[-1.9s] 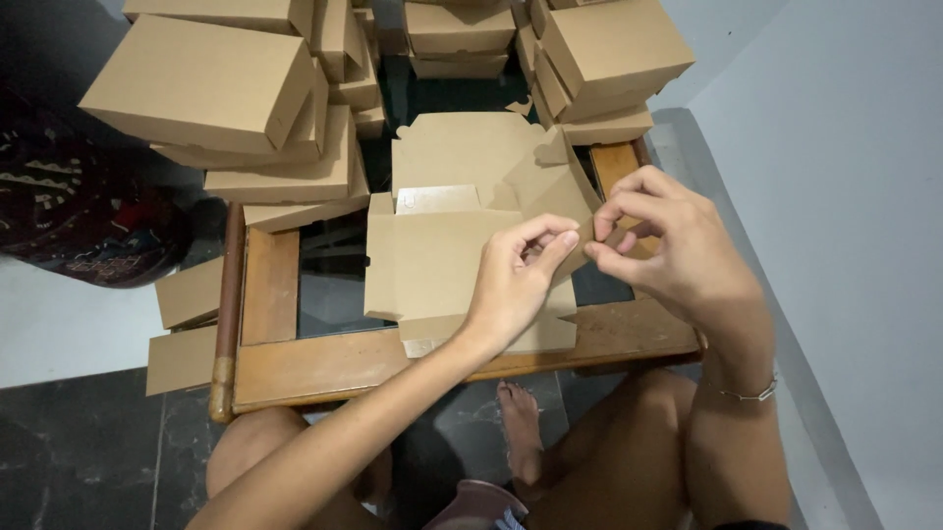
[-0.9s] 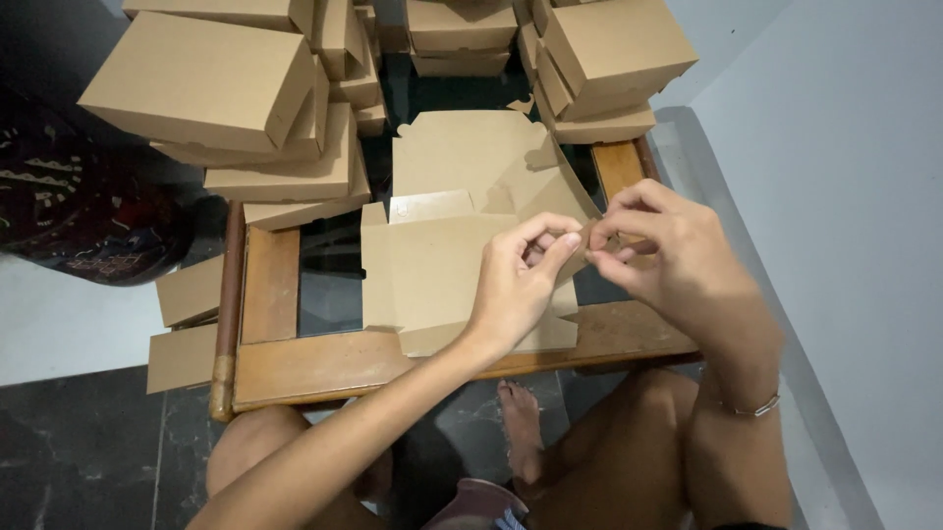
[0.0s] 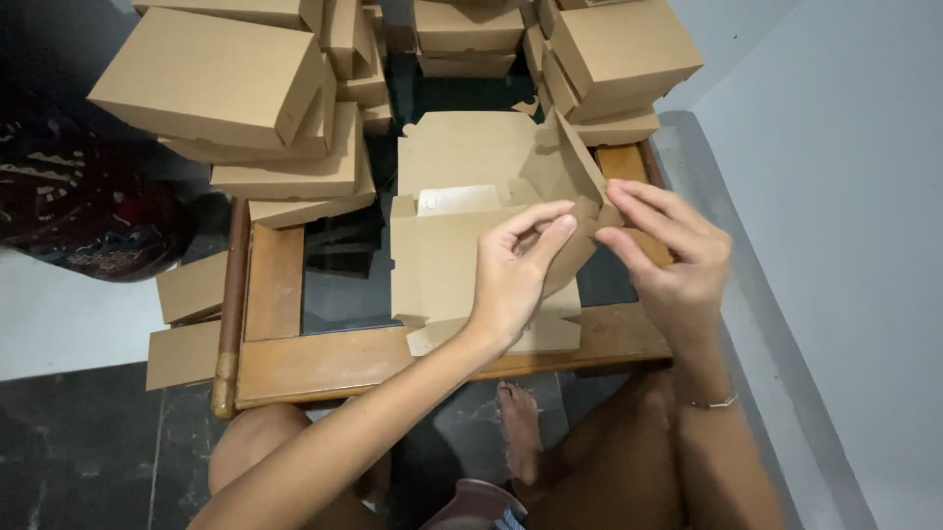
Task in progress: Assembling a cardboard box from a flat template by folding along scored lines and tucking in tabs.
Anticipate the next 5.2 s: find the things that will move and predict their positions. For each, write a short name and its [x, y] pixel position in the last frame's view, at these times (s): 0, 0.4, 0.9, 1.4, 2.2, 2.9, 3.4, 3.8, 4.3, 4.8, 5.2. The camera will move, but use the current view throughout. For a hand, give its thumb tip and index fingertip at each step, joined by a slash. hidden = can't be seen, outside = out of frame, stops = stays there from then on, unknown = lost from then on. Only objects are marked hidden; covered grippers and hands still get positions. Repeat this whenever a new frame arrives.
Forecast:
brown cardboard box template: [494, 247] [494, 246] [493, 244] [496, 232] [494, 229] [481, 218] [486, 221] [480, 213] [487, 215] [482, 220] [523, 232]
left hand: [577, 222]/[578, 202] [572, 225]/[572, 203] [566, 226]/[567, 208] [575, 244]/[573, 222] [560, 259]/[572, 246] [559, 245]/[567, 239] [554, 262]/[562, 263] [542, 238]/[537, 241] [541, 239]/[546, 231] [553, 257]/[556, 244] [599, 329]/[603, 322]
right hand: [596, 225]/[611, 185] [589, 222]/[604, 186] [577, 221]/[588, 188] [565, 225]/[583, 199] [554, 239]/[567, 225] [557, 235]/[562, 225] [544, 237]/[547, 233] [568, 228]/[570, 219] [555, 238]/[567, 210] [555, 239]/[560, 224] [670, 205]/[654, 155]

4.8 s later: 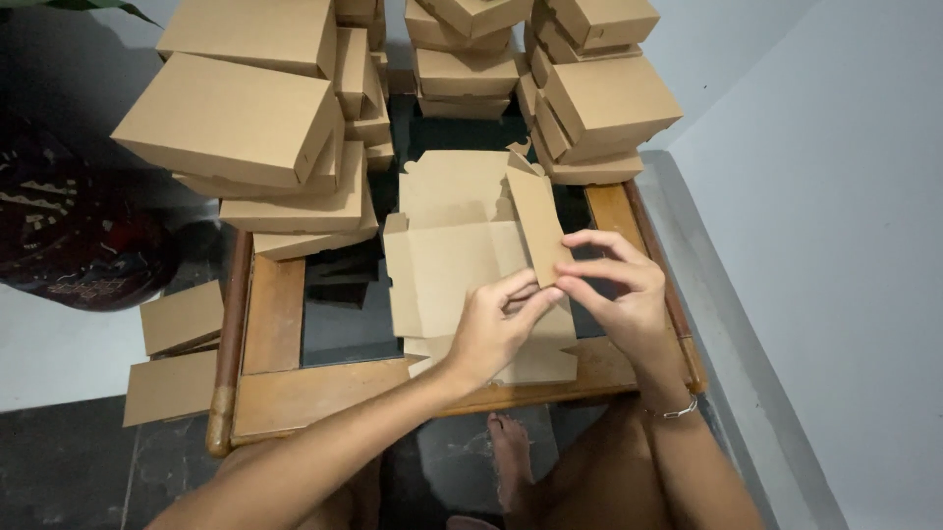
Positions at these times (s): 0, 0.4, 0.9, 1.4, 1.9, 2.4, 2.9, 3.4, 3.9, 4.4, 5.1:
brown cardboard box template: [483, 262] [522, 273] [540, 183] [516, 249] [604, 140] [558, 161] [518, 148] [498, 177] [483, 187] [491, 189] [513, 209]
left hand: [550, 297]/[553, 285] [597, 367]/[600, 360] [584, 326]/[586, 299] [633, 229]/[634, 231] [608, 199]/[618, 191] [578, 209]/[582, 196] [543, 205]/[543, 171] [532, 232]/[528, 199] [517, 244]/[519, 227] [518, 237]/[524, 228] [534, 251]/[542, 229]
right hand: [553, 281]/[558, 268] [657, 252]/[640, 203] [680, 231]/[695, 218] [647, 252]/[660, 265] [588, 246]/[635, 245] [614, 252]/[631, 236] [631, 183]/[722, 144] [660, 141]/[673, 138] [543, 270]/[552, 245] [553, 265]/[566, 252] [577, 298]/[565, 267]

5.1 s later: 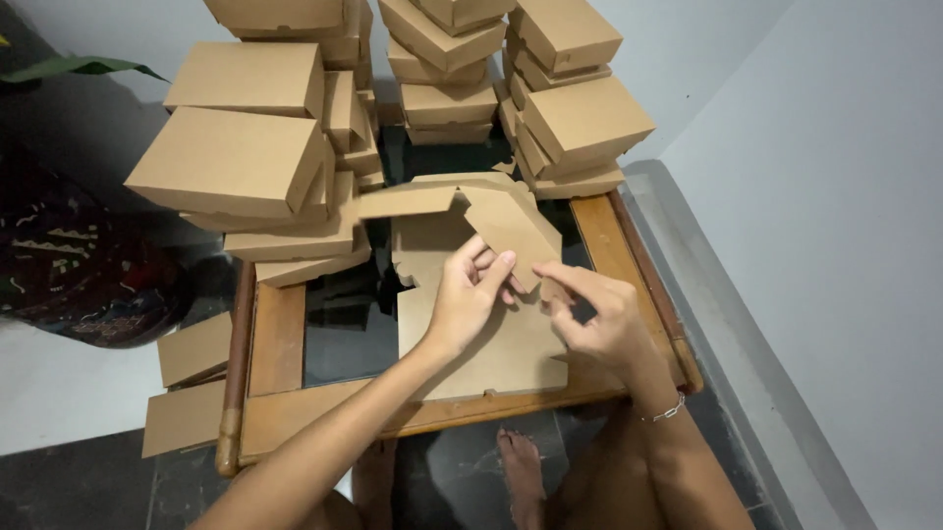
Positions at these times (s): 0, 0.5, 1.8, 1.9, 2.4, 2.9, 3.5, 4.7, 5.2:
brown cardboard box template: [486, 218] [481, 212] [493, 232] [487, 232] [492, 235] [482, 239] [477, 235] [477, 242] [471, 242]
left hand: [511, 255]/[517, 235] [508, 260]/[517, 253] [510, 283]/[512, 260] [506, 284]/[507, 262] [512, 294]/[515, 271] [494, 307]/[500, 286] [500, 303]/[502, 284] [505, 309]/[516, 293] [498, 304]/[503, 268]
right hand: [551, 294]/[536, 266] [532, 275]/[542, 279] [538, 287]/[543, 292] [538, 288]/[542, 293] [552, 301]/[550, 314] [535, 311]/[538, 324] [541, 309]/[546, 299] [535, 307]/[542, 302] [530, 310]/[553, 275]

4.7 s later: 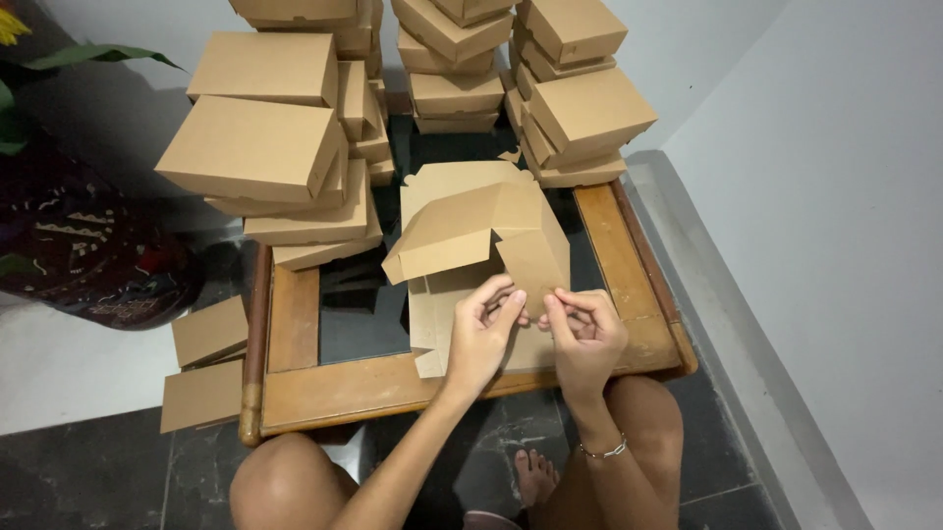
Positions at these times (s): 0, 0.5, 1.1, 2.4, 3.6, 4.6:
brown cardboard box template: [494, 233] [489, 232] [516, 231] [495, 250] [524, 259] [514, 264]
left hand: [520, 296]/[530, 281] [514, 291]/[518, 257] [511, 291]/[532, 306] [534, 301]/[541, 315] [516, 297]/[535, 287] [542, 336]/[547, 300]
right hand: [548, 294]/[555, 290] [544, 297]/[566, 265] [560, 295]/[598, 253] [556, 305]/[584, 264] [511, 339]/[612, 264] [561, 330]/[613, 241]

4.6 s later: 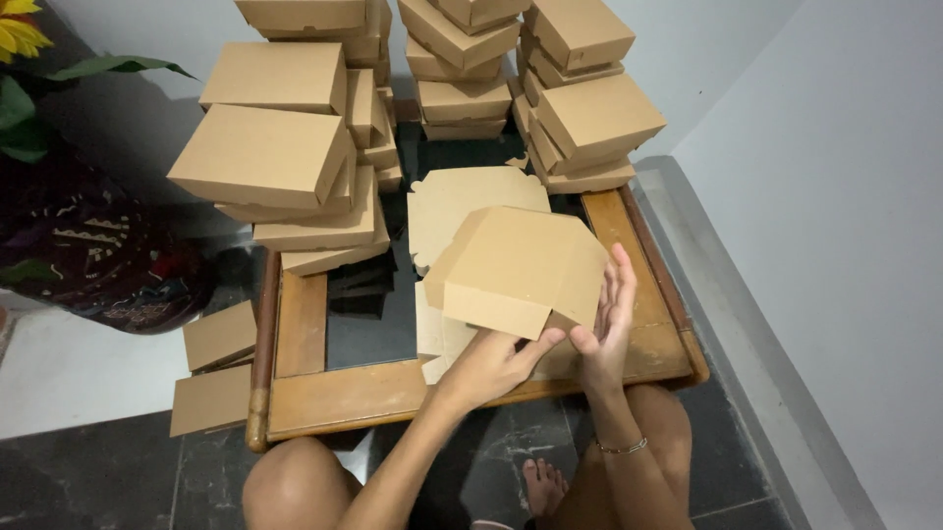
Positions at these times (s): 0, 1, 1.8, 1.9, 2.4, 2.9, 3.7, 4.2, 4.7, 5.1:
brown cardboard box template: [519, 269] [509, 226] [526, 219] [505, 217] [504, 218] [458, 224] [468, 241] [472, 242] [479, 243] [477, 248]
left hand: [547, 341]/[552, 305] [512, 294]/[535, 294] [515, 291]/[527, 281] [517, 291]/[527, 278] [510, 280]/[519, 270] [503, 275]/[514, 267] [514, 277]/[511, 256] [518, 279]/[505, 251] [529, 284]/[508, 245] [525, 290]/[501, 253]
right hand: [565, 335]/[618, 246] [546, 288]/[537, 279] [544, 271]/[545, 271] [537, 267]/[530, 266] [530, 259]/[541, 265] [515, 270]/[506, 269] [522, 269]/[518, 271] [528, 271]/[526, 268] [543, 271]/[537, 270] [539, 269]/[534, 263]

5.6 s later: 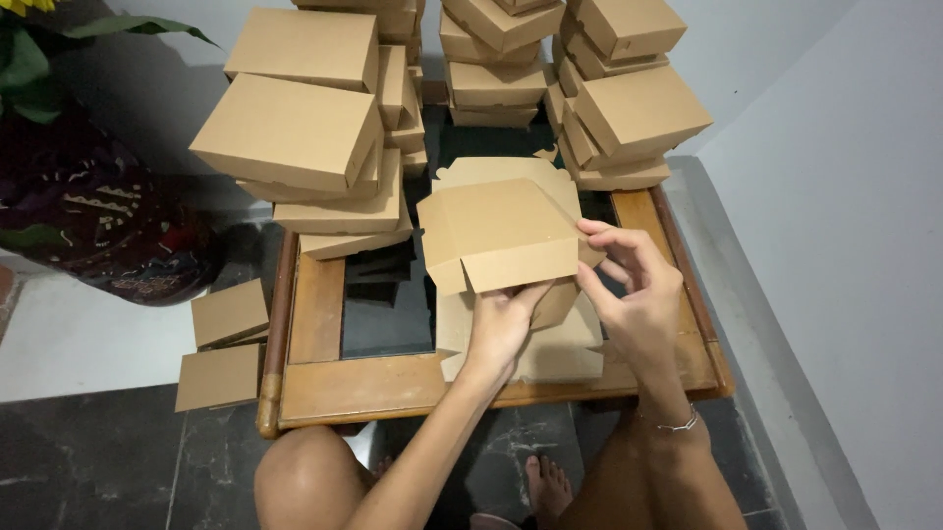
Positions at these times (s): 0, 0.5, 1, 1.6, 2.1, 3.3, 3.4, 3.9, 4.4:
brown cardboard box template: [510, 241] [517, 248] [540, 259] [537, 256] [527, 249] [602, 248] [608, 250] [554, 243] [556, 256]
left hand: [558, 287]/[528, 250] [555, 279]/[547, 253] [562, 282]/[561, 263] [553, 276]/[552, 262] [543, 271]/[543, 266] [544, 277]/[551, 283] [550, 269]/[553, 270] [522, 207]/[528, 206] [562, 245]/[572, 225]
right hand: [572, 264]/[588, 244] [584, 261]/[592, 239] [582, 264]/[590, 243] [571, 264]/[580, 243] [552, 270]/[561, 243] [699, 224]/[664, 196] [754, 210]/[678, 159] [629, 237]/[626, 188] [623, 269]/[632, 253]

